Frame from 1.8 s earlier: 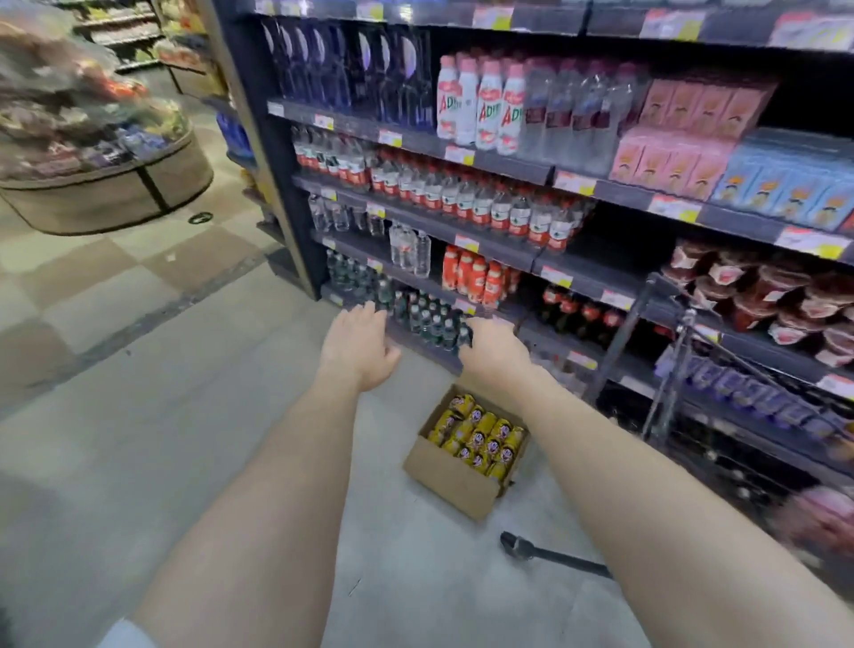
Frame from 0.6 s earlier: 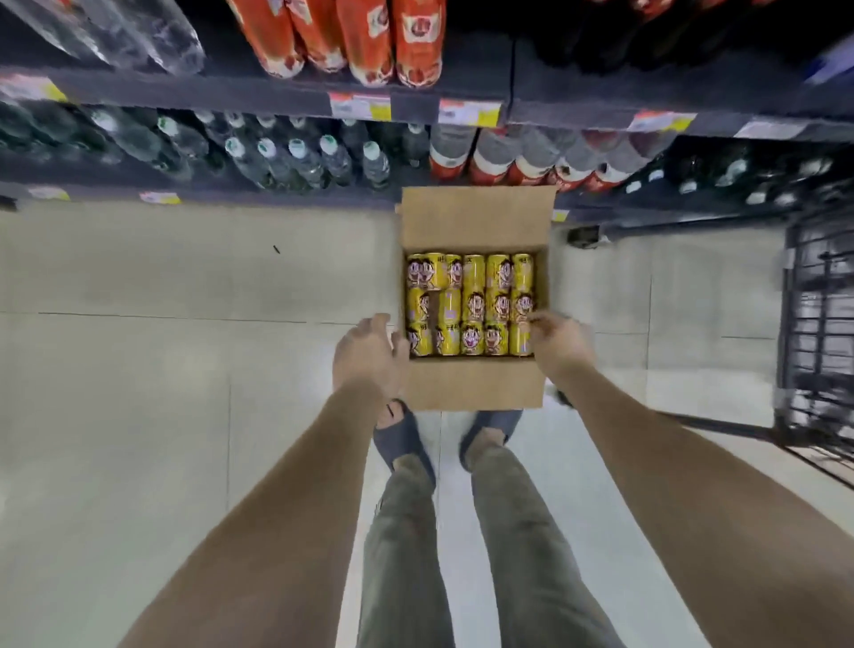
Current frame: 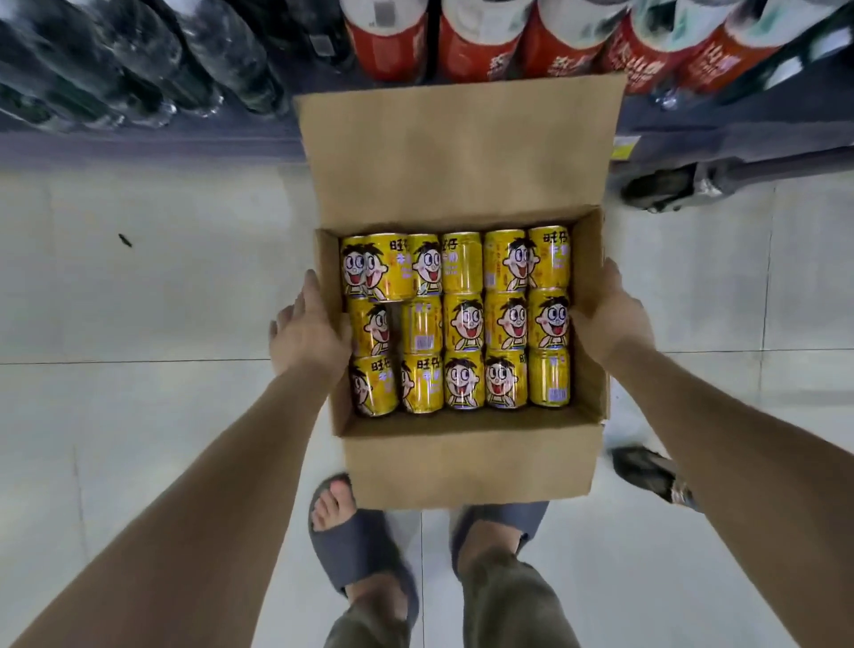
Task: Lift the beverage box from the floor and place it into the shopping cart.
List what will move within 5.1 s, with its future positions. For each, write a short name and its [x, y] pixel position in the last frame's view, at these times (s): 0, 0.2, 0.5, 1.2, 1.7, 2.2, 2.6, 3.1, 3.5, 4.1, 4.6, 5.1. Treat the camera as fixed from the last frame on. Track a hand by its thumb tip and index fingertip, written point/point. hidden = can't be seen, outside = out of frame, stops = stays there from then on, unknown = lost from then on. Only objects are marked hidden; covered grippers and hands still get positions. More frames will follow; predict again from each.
open cardboard box: [460, 321] [456, 321] [455, 321] [468, 436] hidden hidden hidden hidden hidden hidden hidden hidden
left hand: [342, 313]/[304, 274] [337, 319]/[313, 284] [333, 320]/[322, 288] [138, 485]/[106, 393] unknown
right hand: [581, 306]/[603, 267] [583, 318]/[603, 271] [585, 317]/[605, 271] [774, 467]/[832, 355] unknown

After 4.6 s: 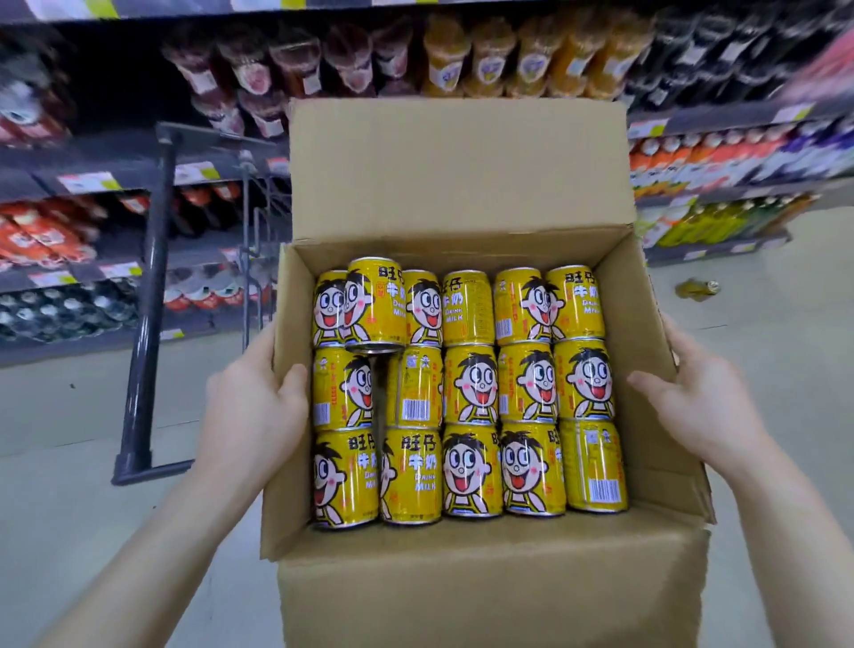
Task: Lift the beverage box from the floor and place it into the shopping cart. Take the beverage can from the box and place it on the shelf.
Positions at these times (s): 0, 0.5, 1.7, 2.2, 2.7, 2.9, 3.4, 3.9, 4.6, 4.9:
open cardboard box: [474, 394] [470, 265] [457, 317] [452, 324] [454, 312] stops
yellow cartoon milk can: [575, 302] [575, 302] [575, 302] [575, 302] [468, 232] [469, 236] [464, 238] [472, 192] outside hidden
yellow cartoon milk can: [375, 305] [375, 305] [375, 305] [375, 305] [391, 309] [398, 311] [404, 313] [421, 281] [581, 92] [746, 42]
left hand: [295, 365]/[300, 327] [328, 264]/[323, 244] [376, 316]/[371, 304] [381, 328]/[370, 318] [414, 292]/[383, 295] [419, 295]/[385, 298] [422, 298]/[390, 293] [439, 262]/[414, 256] [666, 61]/[606, 24] outside
right hand: [633, 378]/[642, 314] [580, 254]/[584, 208] [520, 300]/[521, 274] [513, 306]/[521, 286] [479, 282]/[495, 277] [476, 285]/[494, 282] [468, 283]/[490, 281] [468, 268]/[480, 260] [711, 62]/[727, 34] outside

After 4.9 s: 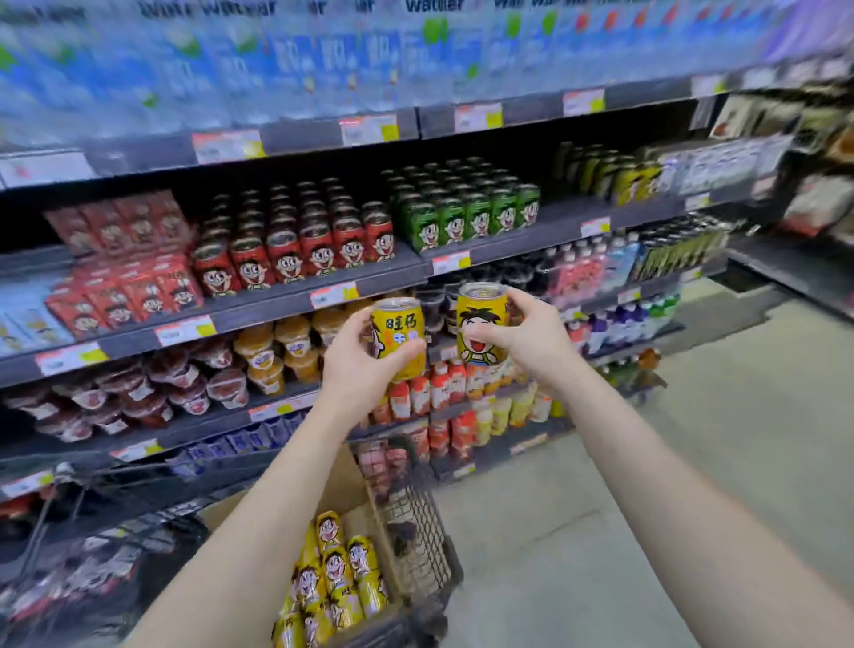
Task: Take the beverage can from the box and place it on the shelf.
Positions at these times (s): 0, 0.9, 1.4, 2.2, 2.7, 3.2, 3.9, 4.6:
yellow cartoon milk can: [482, 323] [660, 210] [619, 173] [563, 187] [537, 188] [516, 177] [504, 170] [508, 159]
yellow cartoon milk can: [398, 337] [581, 214] [570, 180] [570, 191] [561, 195] [566, 191] [566, 190] [572, 177]
left hand: [423, 342]/[386, 311] [606, 215]/[571, 191] [586, 185]/[560, 167] [582, 193]/[560, 182] [573, 198]/[554, 187] [575, 196]/[560, 181] [575, 197]/[562, 179] [582, 182]/[569, 166]
right hand: [470, 331]/[489, 297] [651, 213]/[652, 189] [614, 174]/[611, 159] [560, 194]/[557, 181] [536, 196]/[531, 178] [514, 185]/[515, 174] [500, 177]/[500, 168] [528, 163]/[522, 167]

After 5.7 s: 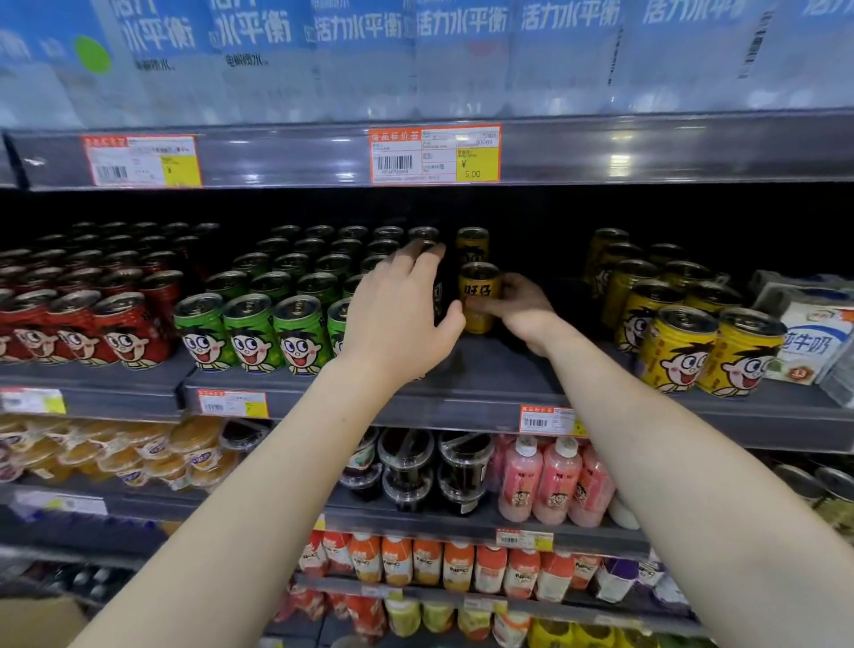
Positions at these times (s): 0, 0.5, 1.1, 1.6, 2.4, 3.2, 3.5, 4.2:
yellow cartoon milk can: [479, 295] [474, 277] [470, 271] [466, 270] [466, 270] [466, 270] [466, 270] hidden
left hand: [455, 305]/[431, 256] [417, 281]/[390, 242] [418, 275]/[402, 233] [446, 318]/[425, 278] [288, 578]/[293, 489] outside outside outside
right hand: [467, 301]/[489, 279] [462, 285]/[480, 275] [456, 273]/[485, 268] [497, 324]/[501, 291] [398, 565]/[411, 498] outside outside outside

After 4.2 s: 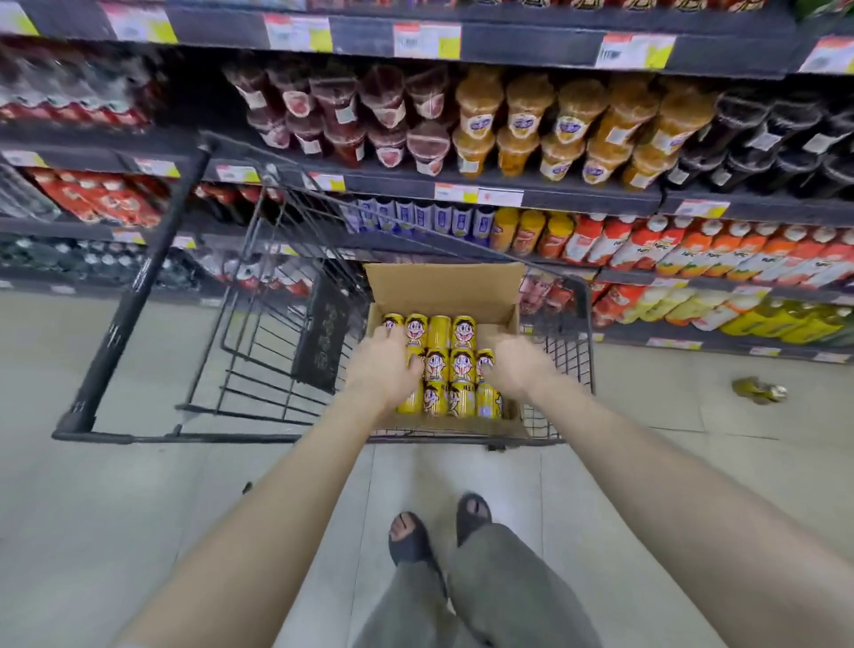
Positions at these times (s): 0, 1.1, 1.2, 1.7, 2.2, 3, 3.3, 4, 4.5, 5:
yellow cartoon milk can: [487, 363] [486, 359] [486, 362] [492, 361] [484, 338] [561, 255] [723, 252] outside outside outside
yellow cartoon milk can: [462, 366] [462, 366] [462, 365] [464, 365] [450, 346] [486, 247] [622, 229] outside outside outside
left hand: [415, 354]/[399, 336] [469, 367]/[446, 358] [474, 366]/[449, 356] [479, 363]/[456, 362] [469, 344]/[445, 337] [508, 262]/[479, 229] [659, 253]/[623, 200] outside outside outside
right hand: [485, 363]/[494, 352] [478, 360]/[493, 364] [477, 363]/[493, 365] [474, 357]/[498, 361] [469, 335]/[484, 337] [536, 257]/[562, 241] [697, 246]/[724, 227] outside outside outside

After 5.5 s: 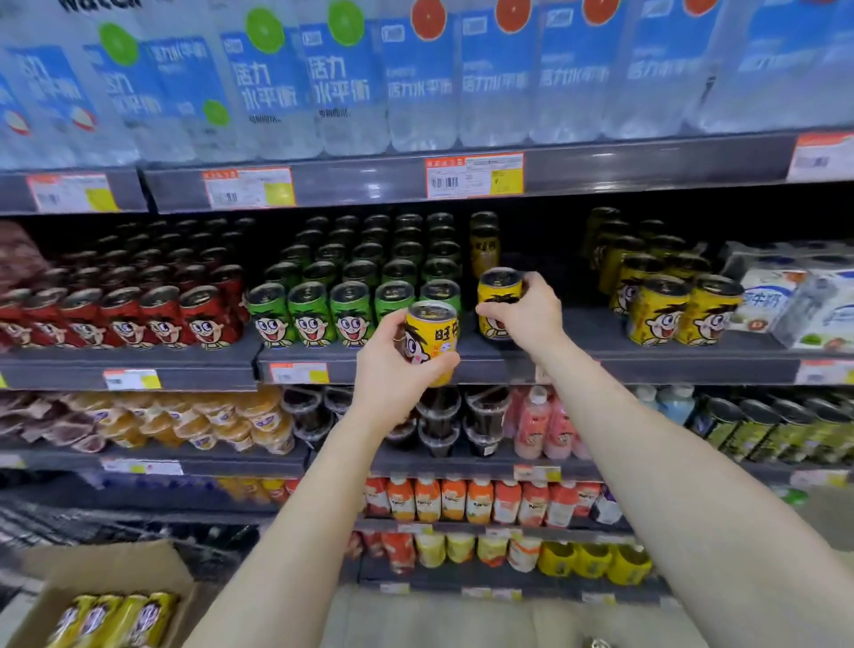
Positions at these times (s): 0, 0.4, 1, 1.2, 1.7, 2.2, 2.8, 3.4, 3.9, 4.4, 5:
yellow cartoon milk can: [499, 303] [491, 294] [487, 269] [487, 267] [488, 264] [487, 255] stops
yellow cartoon milk can: [431, 342] [436, 340] [453, 340] [454, 339] [452, 337] [470, 323] [501, 308] [492, 289] stops
left hand: [453, 357]/[416, 316] [457, 354]/[424, 318] [471, 361]/[447, 312] [473, 357]/[447, 311] [471, 356]/[445, 309] [494, 335]/[462, 296] [471, 320]/[448, 276] [459, 310]/[442, 280] [462, 314]/[436, 279] [436, 420]/[411, 378] outside
right hand: [479, 306]/[508, 283] [470, 299]/[501, 277] [468, 279]/[495, 265] [471, 277]/[496, 265] [468, 275]/[501, 263] [481, 297]/[472, 297] [487, 317]/[503, 288] [480, 295]/[503, 273] [488, 301]/[522, 277] [486, 391]/[480, 353] outside

